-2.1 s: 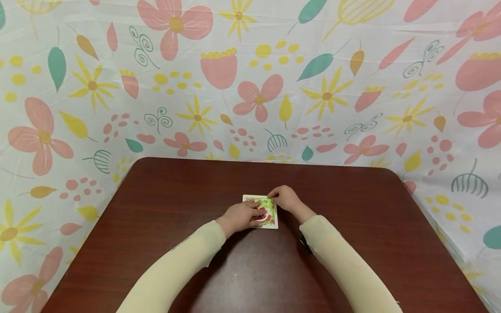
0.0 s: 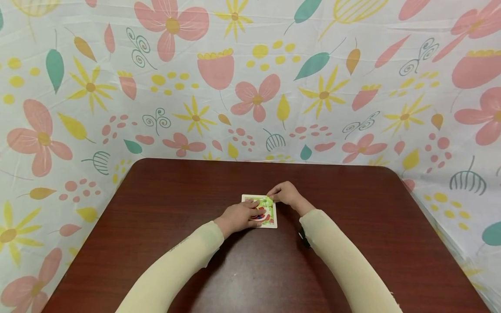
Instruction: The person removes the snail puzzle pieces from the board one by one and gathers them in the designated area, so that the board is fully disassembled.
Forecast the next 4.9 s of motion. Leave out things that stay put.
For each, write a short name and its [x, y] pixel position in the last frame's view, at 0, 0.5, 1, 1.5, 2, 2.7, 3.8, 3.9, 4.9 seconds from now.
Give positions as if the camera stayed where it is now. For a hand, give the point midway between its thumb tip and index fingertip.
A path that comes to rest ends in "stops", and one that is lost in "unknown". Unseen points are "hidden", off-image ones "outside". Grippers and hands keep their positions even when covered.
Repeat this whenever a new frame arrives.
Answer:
green corner puzzle piece: [268, 201] [269, 200] [274, 198] [283, 201] [297, 200] [314, 204] [327, 206] stops
right hand: [277, 197] [278, 196] [283, 194] [292, 195] [305, 196] [323, 199] [336, 201] stops

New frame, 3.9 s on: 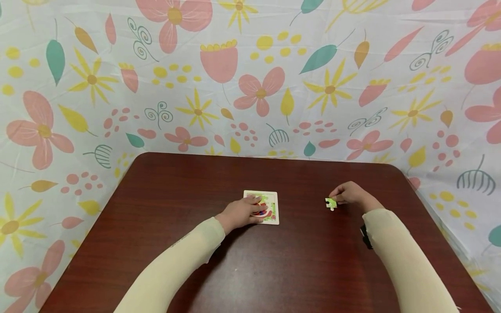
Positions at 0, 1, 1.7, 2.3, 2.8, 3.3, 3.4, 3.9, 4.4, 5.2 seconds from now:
right hand: [340, 199] [341, 198] [340, 198] [340, 198] [333, 187] [311, 188] [307, 189] [289, 192] [277, 193] [275, 195]

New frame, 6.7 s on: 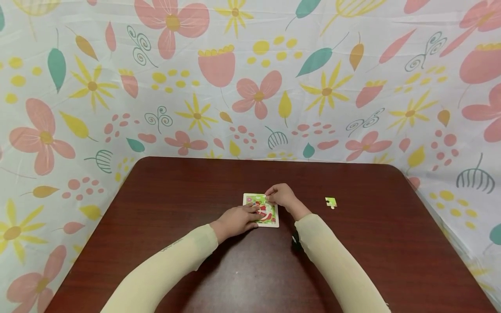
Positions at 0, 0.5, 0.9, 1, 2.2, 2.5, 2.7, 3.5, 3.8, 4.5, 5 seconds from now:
green edge puzzle piece: [261, 199] [261, 198] [266, 196] [268, 197] [294, 193] [299, 194] [302, 195] [309, 200] stops
right hand: [274, 197] [274, 197] [279, 194] [281, 194] [307, 191] [313, 192] [315, 193] [323, 198] stops

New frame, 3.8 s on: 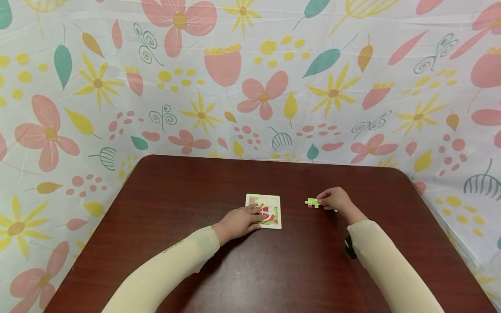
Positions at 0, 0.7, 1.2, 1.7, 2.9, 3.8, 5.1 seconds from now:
right hand: [325, 202] [326, 202] [326, 201] [305, 192] [268, 196] stops

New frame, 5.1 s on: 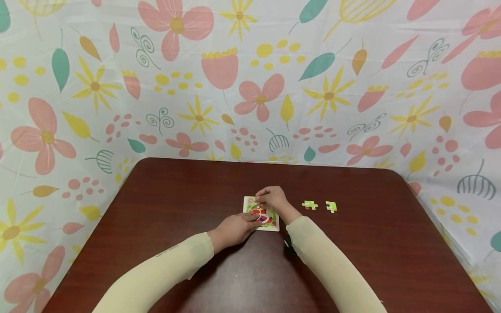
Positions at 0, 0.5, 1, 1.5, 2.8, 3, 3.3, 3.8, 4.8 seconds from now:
pink and green corner puzzle piece: [252, 203] [262, 199] [274, 195] [284, 199] [292, 203] stops
right hand: [265, 197] [274, 194] [287, 190] [295, 194] [303, 199] [302, 199] [302, 199] [301, 200] [302, 192]

